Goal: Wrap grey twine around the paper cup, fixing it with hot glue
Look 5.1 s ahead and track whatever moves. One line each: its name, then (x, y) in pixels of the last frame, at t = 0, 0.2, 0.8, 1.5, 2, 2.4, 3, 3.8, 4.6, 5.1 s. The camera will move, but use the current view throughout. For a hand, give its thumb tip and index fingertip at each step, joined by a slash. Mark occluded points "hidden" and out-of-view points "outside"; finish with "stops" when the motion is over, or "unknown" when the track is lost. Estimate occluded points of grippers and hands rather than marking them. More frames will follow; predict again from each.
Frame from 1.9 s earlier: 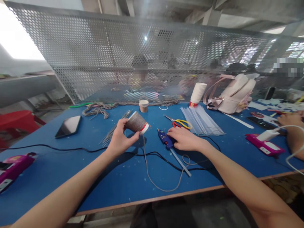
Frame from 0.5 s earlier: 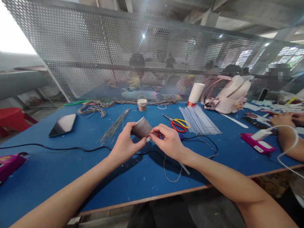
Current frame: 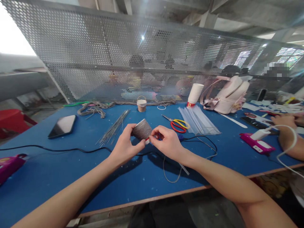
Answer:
twine-wrapped paper cup: (142, 130) (142, 131) (142, 132) (142, 132) (143, 132) (144, 132) (146, 129) (137, 125) (137, 126) (138, 128)
blue hot glue gun: (160, 137) (160, 137) (160, 137) (160, 137) (160, 137) (160, 137) (160, 137) (160, 137) (169, 128) (164, 141)
grey twine strand: (166, 177) (166, 177) (166, 177) (166, 176) (166, 176) (166, 176) (168, 175) (145, 157) (155, 177) (155, 177)
left hand: (144, 139)/(140, 129) (145, 140)/(140, 130) (145, 139)/(139, 131) (144, 140)/(139, 131) (143, 140)/(139, 131) (140, 139)/(137, 132) (146, 140)/(143, 126) (140, 133)/(130, 126) (140, 134)/(131, 128) (141, 134)/(132, 129)
right hand: (151, 137)/(152, 139) (151, 137)/(152, 139) (152, 136)/(154, 138) (153, 136)/(155, 138) (153, 136)/(155, 137) (147, 143)/(150, 128) (150, 142)/(151, 125) (145, 189)/(153, 177) (168, 138)/(167, 135) (160, 146)/(167, 149)

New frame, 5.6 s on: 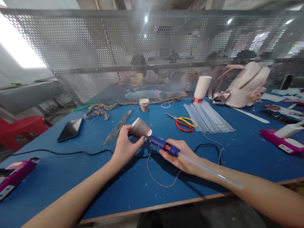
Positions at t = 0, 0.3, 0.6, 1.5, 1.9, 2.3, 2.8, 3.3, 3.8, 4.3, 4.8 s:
blue hot glue gun: (164, 146) (165, 147) (165, 145) (168, 143) (168, 141) (165, 147) (166, 146) (168, 144) (170, 139) (169, 143) (177, 143)
left hand: (142, 136)/(134, 130) (143, 137)/(134, 129) (144, 137)/(135, 130) (143, 137)/(136, 130) (143, 137)/(136, 130) (143, 137)/(136, 130) (144, 137)/(136, 130) (144, 138)/(136, 130) (143, 138)/(136, 130) (140, 134)/(133, 126) (147, 143)/(143, 131)
right hand: (162, 151)/(169, 154) (162, 152)/(170, 155) (162, 152)/(169, 155) (163, 149)/(173, 152) (165, 146)/(173, 151) (162, 152)/(171, 156) (162, 152)/(170, 156) (164, 149)/(173, 153) (166, 145)/(174, 150) (183, 146)/(174, 143) (156, 136)/(157, 139)

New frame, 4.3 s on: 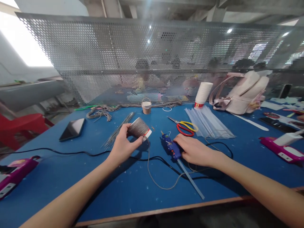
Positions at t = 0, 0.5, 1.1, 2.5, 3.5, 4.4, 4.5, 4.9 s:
twine-wrapped paper cup: (140, 129) (147, 136) (149, 140) (149, 142) (148, 139) (148, 142) stops
blue hot glue gun: (171, 147) (178, 147) (191, 147) stops
left hand: (142, 136)/(136, 128) (149, 145)/(145, 133) (150, 148)/(150, 134) (150, 150)/(150, 136) (149, 145)/(145, 135) (149, 145)/(144, 140) (149, 145)/(145, 140) (151, 149)/(148, 139)
right hand: (184, 150)/(175, 147) (159, 139)/(159, 142) (157, 144)/(162, 151) (156, 146)/(162, 153) (154, 154)/(162, 153) (158, 146)/(162, 152) (158, 145)/(162, 152) (160, 144)/(163, 151)

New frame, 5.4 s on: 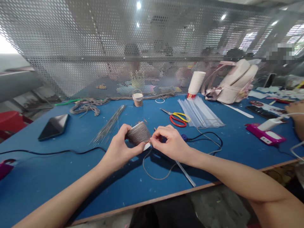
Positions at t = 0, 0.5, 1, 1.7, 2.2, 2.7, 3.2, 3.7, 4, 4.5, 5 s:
twine-wrapped paper cup: (139, 134) (139, 134) (139, 134) (139, 133) (140, 133) (141, 126) (131, 113) (132, 121) (133, 124) stops
blue hot glue gun: (184, 137) (184, 137) (184, 137) (184, 137) (184, 137) (184, 137) (163, 141) (178, 114) (165, 135) (162, 140) (160, 145)
grey twine strand: (153, 178) (154, 178) (154, 178) (154, 179) (156, 173) stops
left hand: (143, 142)/(134, 137) (143, 142)/(133, 137) (142, 142)/(133, 137) (138, 135)/(130, 135) (142, 144)/(136, 133) (142, 136)/(137, 123) (136, 123)/(127, 113) (137, 129)/(130, 121) (138, 132)/(131, 124) stops
right hand: (151, 139)/(155, 145) (151, 139)/(154, 144) (150, 139)/(155, 144) (151, 133)/(152, 133) (147, 150)/(145, 126) (146, 143)/(148, 119) (176, 145)/(164, 140) (175, 126)/(171, 119) (161, 142)/(163, 143) (159, 148)/(164, 149) (158, 151)/(163, 152)

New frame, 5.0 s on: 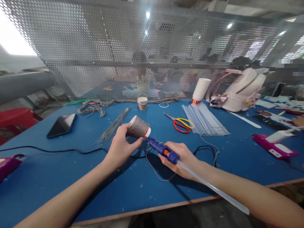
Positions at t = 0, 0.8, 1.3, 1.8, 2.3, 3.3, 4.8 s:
blue hot glue gun: (163, 150) (166, 149) (169, 144) (171, 141) (169, 144) (172, 139) (188, 142)
right hand: (161, 156)/(166, 157) (162, 154)/(168, 157) (165, 151)/(172, 154) (166, 148)/(174, 152) (165, 151)/(174, 154) (167, 148)/(180, 153) (144, 147)/(151, 142)

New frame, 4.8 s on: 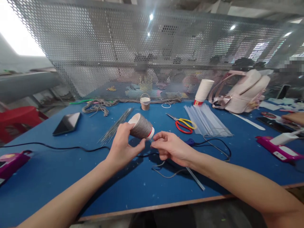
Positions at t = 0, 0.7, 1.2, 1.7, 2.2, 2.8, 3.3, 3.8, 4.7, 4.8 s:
twine-wrapped paper cup: (141, 127) (146, 136) (146, 136) (146, 137) (146, 136) (145, 137) (146, 136) (146, 137) (147, 136) (149, 133)
grey twine strand: (161, 174) (168, 171) (168, 171) (168, 171) stops
left hand: (141, 137)/(138, 130) (150, 145)/(147, 135) (150, 145)/(146, 137) (150, 145)/(145, 139) (150, 145)/(143, 140) (151, 145)/(142, 141) (151, 145)/(142, 140) (150, 144)/(142, 140) (142, 138)/(144, 132) (142, 136)/(145, 126)
right hand: (148, 146)/(154, 141) (156, 142)/(156, 145) (157, 142)/(157, 146) (156, 143)/(157, 147) (156, 143)/(158, 147) (156, 143)/(158, 147) (157, 142)/(159, 147) (157, 142)/(158, 146) (153, 151)/(153, 133) (154, 148)/(155, 131)

